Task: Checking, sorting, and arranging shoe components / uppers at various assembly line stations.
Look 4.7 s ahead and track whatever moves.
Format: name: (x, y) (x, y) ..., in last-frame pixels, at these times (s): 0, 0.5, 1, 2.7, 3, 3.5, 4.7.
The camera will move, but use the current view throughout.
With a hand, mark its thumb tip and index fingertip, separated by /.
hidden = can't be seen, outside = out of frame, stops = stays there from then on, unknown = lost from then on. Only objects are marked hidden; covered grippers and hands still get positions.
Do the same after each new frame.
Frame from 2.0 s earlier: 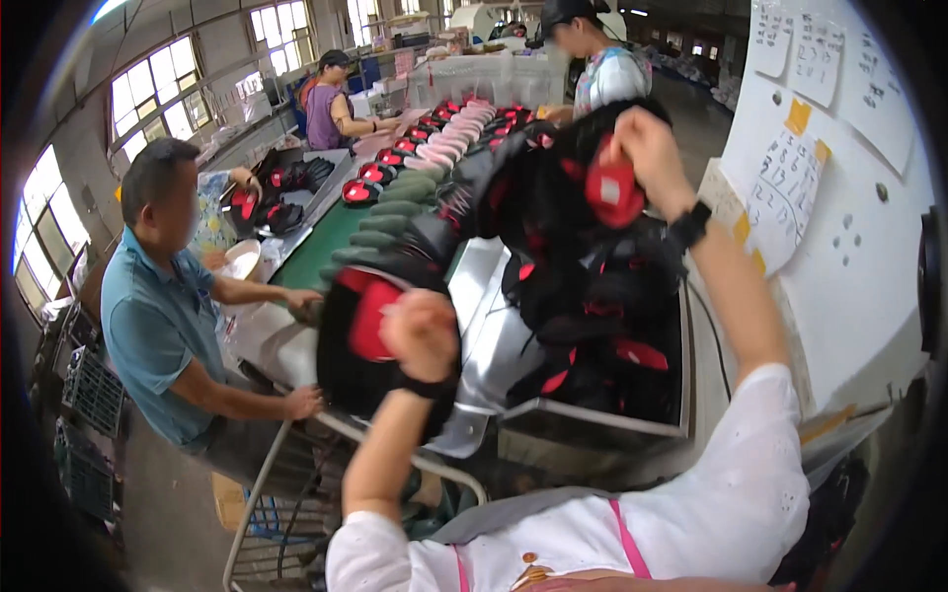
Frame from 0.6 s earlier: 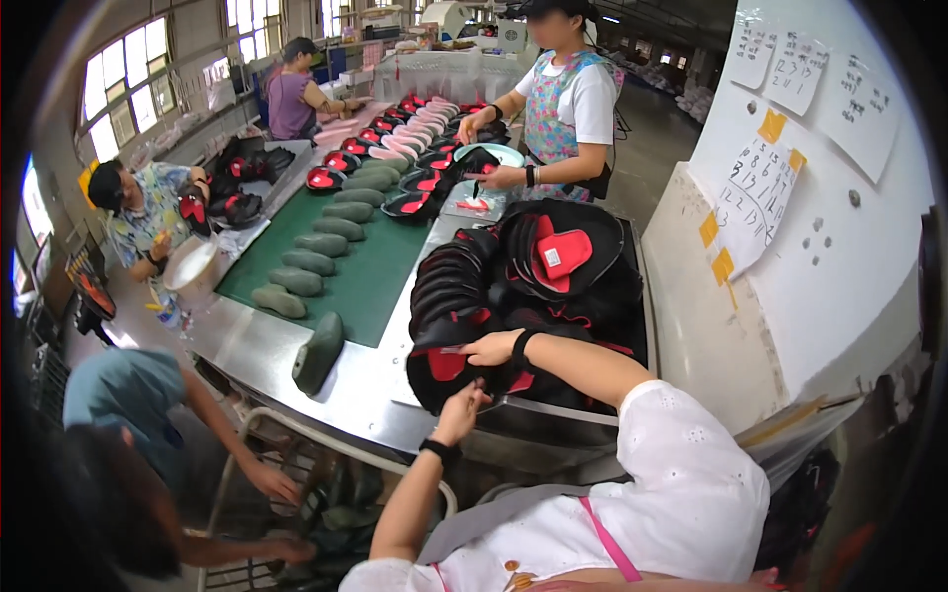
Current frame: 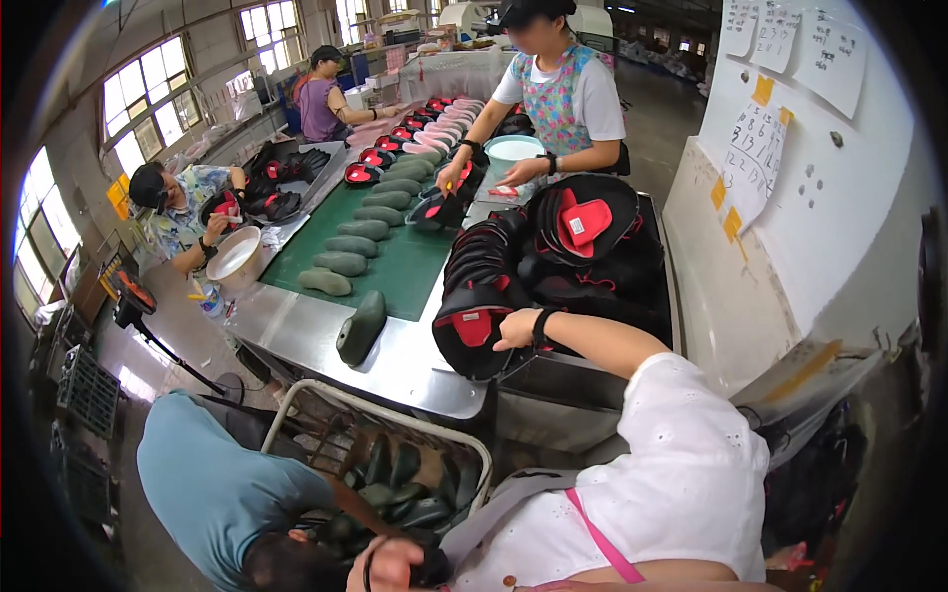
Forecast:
nested stack of black and red shoe uppers: (481, 281) (459, 287) (459, 287) (459, 287) (459, 287) (459, 287) hidden
black shoelace: (473, 380) (421, 397) (566, 461) (858, 342) (888, 330) (753, 423) hidden
left hand: outside (428, 408)/(429, 391) (568, 452)/(579, 453) (873, 355)/(873, 299) (878, 352)/(894, 318) (744, 432)/(755, 416) outside
right hand: (497, 351)/(524, 347) (507, 450)/(507, 436) (575, 487)/(556, 459) outside outside outside unknown

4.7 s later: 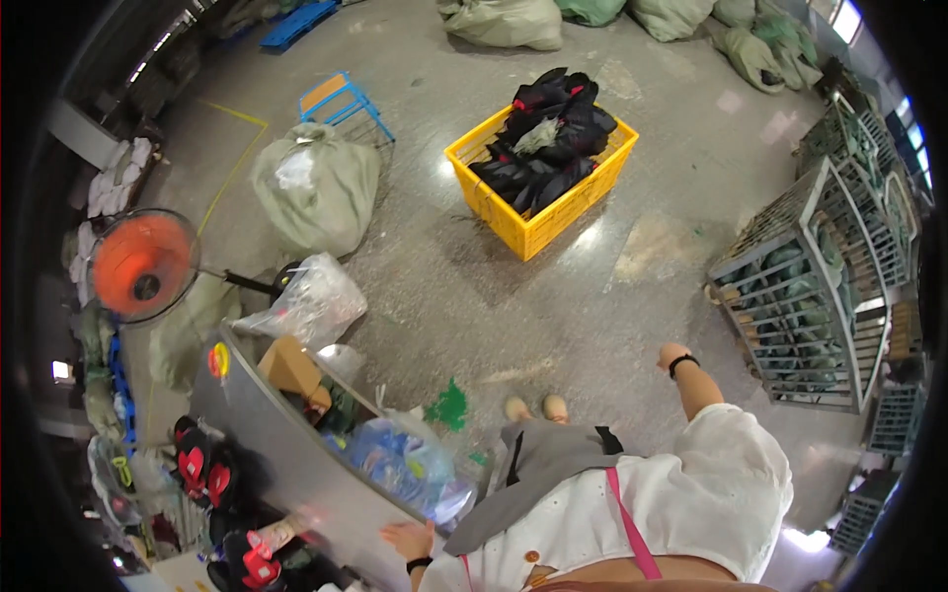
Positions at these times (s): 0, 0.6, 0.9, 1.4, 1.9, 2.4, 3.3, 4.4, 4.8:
pale green fabric scrap: (536, 136) (536, 136) (527, 140) (504, 184) (432, 276) (300, 209) hidden hidden hidden
strung bundle of black and red shoe uppers: (560, 118) (560, 118) (560, 118) (560, 118) (543, 129) (536, 122) (528, 36) hidden (333, 569)
left hand: (433, 524)/(387, 529) (405, 427)/(390, 423) (506, 359)/(502, 359) (510, 219)/(490, 204) (448, 285)/(433, 294) (313, 197)/(297, 211) (488, 197)/(460, 187) (446, 527)/(433, 523) (465, 510)/(456, 508)
right hand: (655, 358)/(657, 355) (568, 186)/(564, 179) (546, 158)/(542, 149) (517, 199)/(497, 199) (535, 149)/(536, 148) (548, 129)/(550, 121) outside unknown

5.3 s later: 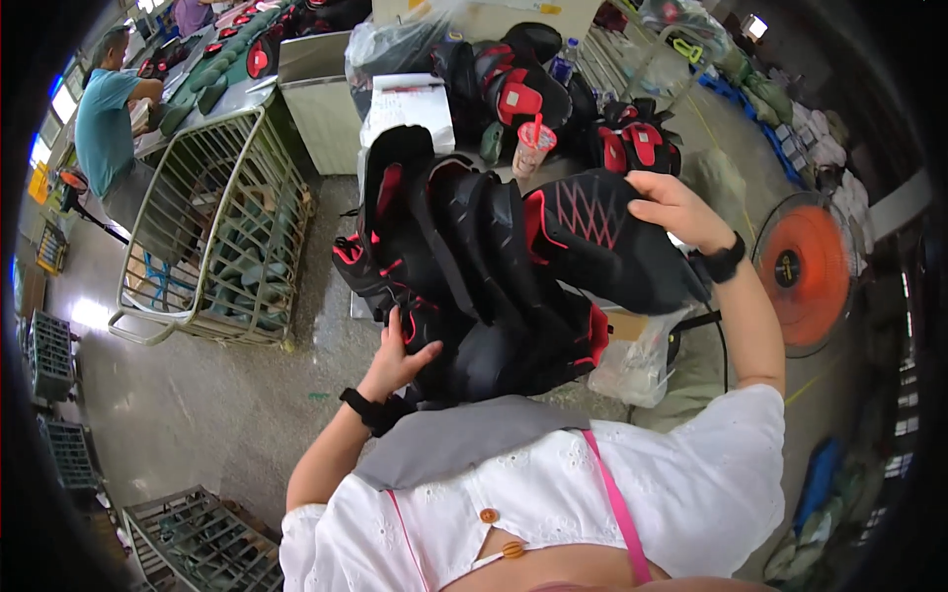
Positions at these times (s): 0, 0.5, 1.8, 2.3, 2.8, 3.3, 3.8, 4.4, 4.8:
strung bundle of black and red shoe uppers: (489, 281) (480, 254) (449, 230) (481, 227) (505, 233) (505, 235) (491, 251) (497, 260) (495, 258)
left hand: (438, 349)/(390, 308) (475, 339)/(437, 284) (348, 254)/(338, 219) (383, 313)/(395, 274) (530, 224)/(560, 209) (520, 209)/(542, 193) (513, 227)/(511, 222) (525, 246)/(529, 240) (525, 237)/(538, 226)
right hand: (629, 210)/(622, 198) (537, 186)/(534, 174) (473, 336)/(543, 308) (546, 314)/(569, 262) (586, 251)/(610, 227) (582, 243)/(588, 227) (581, 320)/(577, 314) (558, 292)/(561, 273) (538, 232)/(533, 238)

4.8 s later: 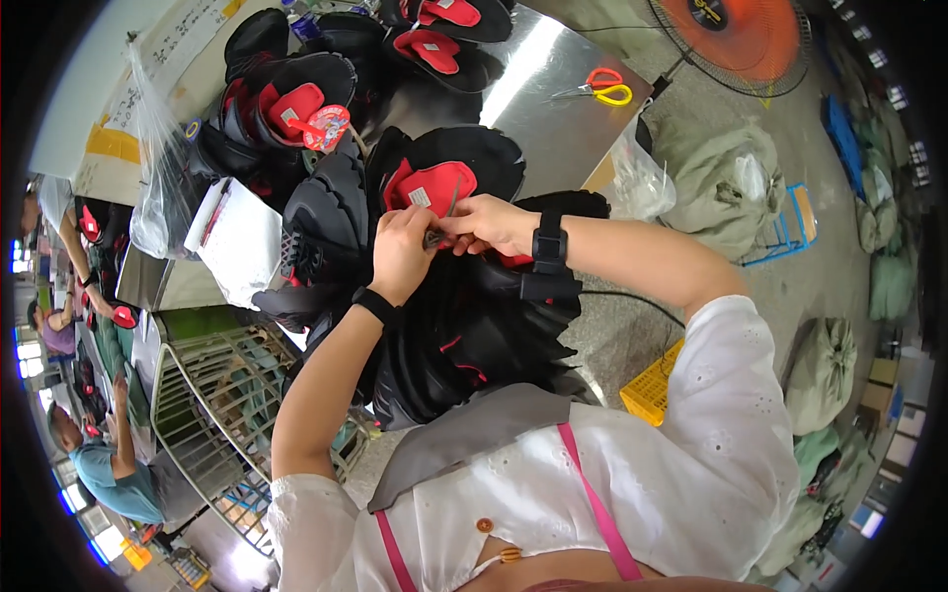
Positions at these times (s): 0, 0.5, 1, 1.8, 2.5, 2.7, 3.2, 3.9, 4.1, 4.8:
strung bundle of black and red shoe uppers: (430, 289) (433, 289) (431, 292) (415, 288) (416, 291) (398, 313) outside outside outside outside
gray cord: (440, 231) (459, 233) (445, 226) (493, 233) (504, 208) (474, 230) outside hidden hidden outside
left hand: (433, 238)/(434, 221) (457, 252)/(446, 236) (450, 251)/(440, 235) (484, 243)/(476, 240) (471, 228)/(474, 216) (440, 263)/(434, 258) outside outside outside outside
right hand: (439, 225)/(441, 232) (476, 211)/(477, 214) (458, 249)/(443, 214) (507, 226)/(534, 236) (511, 240)/(507, 238) (497, 264)/(525, 267) (637, 383)/(617, 377) outside outside outside

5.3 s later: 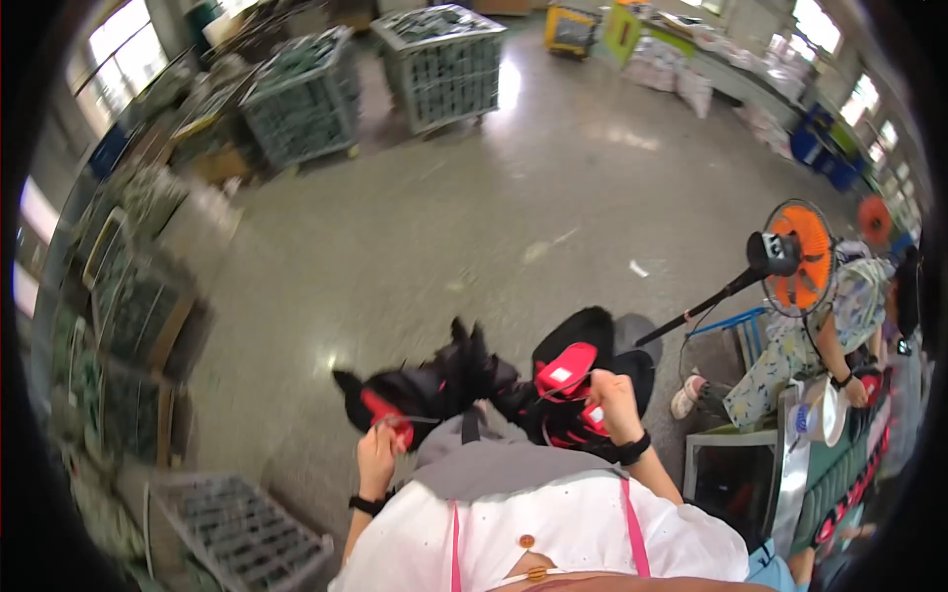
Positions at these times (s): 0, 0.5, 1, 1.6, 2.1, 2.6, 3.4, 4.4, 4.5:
strung bundle of black and red shoe uppers: (489, 388) (575, 158) (669, 110) (751, 140) (852, 172) (888, 252) (885, 265) (872, 280) (874, 268)
gray cord: (412, 420) (548, 185) hidden hidden (873, 172) (906, 233) (911, 277) (865, 223) (863, 212)
left hand: (382, 423)/(397, 441) (531, 190)/(524, 205) (572, 111)/(569, 120) (719, 127)/(710, 129) (865, 126)/(860, 131) (913, 200)/(910, 208) (910, 250)/(904, 253) (860, 212)/(858, 214) (861, 181)/(858, 185)
right hand: (597, 375)/(597, 401) (627, 201)/(624, 214) (691, 142)/(687, 146) (763, 169)/(756, 170) (894, 187)/(887, 188) (924, 250)/(919, 251) (913, 299)/(910, 303) (848, 271)/(849, 279) (851, 261)/(849, 266)

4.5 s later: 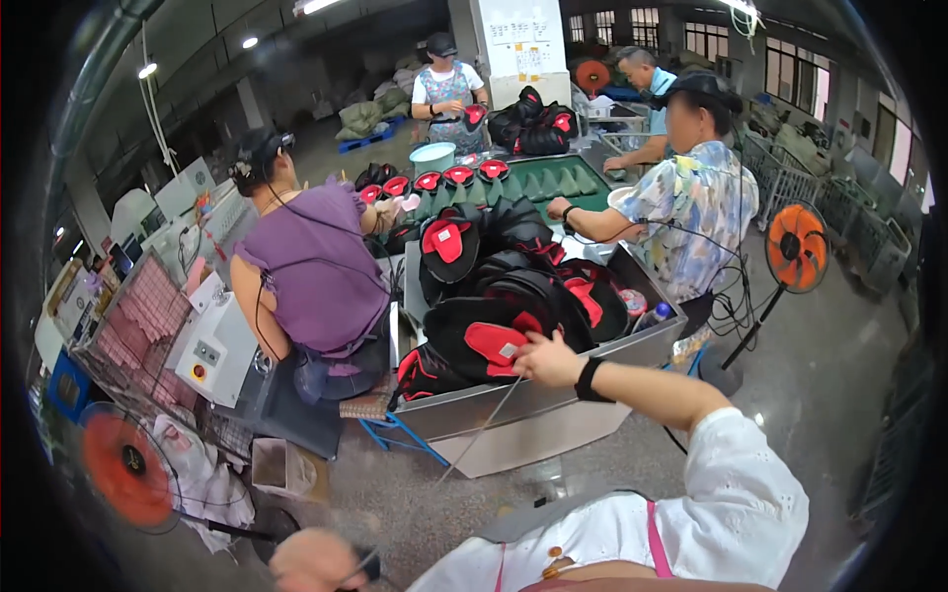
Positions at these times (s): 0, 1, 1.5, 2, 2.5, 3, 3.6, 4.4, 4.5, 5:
strung bundle of black and red shoe uppers: (489, 296) (550, 279) (553, 264) (553, 264) hidden hidden hidden hidden hidden hidden
gray cord: (477, 437) hidden hidden (843, 384) hidden hidden (780, 200) (733, 150) (727, 145) (700, 122)
left hand: (315, 586)/(336, 582) (591, 320)/(574, 305) (672, 359)/(661, 354) (892, 295)/(893, 289) (895, 196)/(895, 194) (863, 155)/(861, 155) (801, 155)/(794, 147) (733, 143)/(732, 146) (724, 131)/(725, 134) (703, 119)/(702, 121)
right hand: (524, 373)/(527, 368) (762, 587)/outside (807, 551)/(800, 555) (845, 376)/(842, 377) (865, 393)/(864, 397) (847, 318)/(846, 321) (781, 195)/(779, 197) (747, 136)/(747, 138) (734, 141)/(734, 143) (703, 128)/(694, 124)

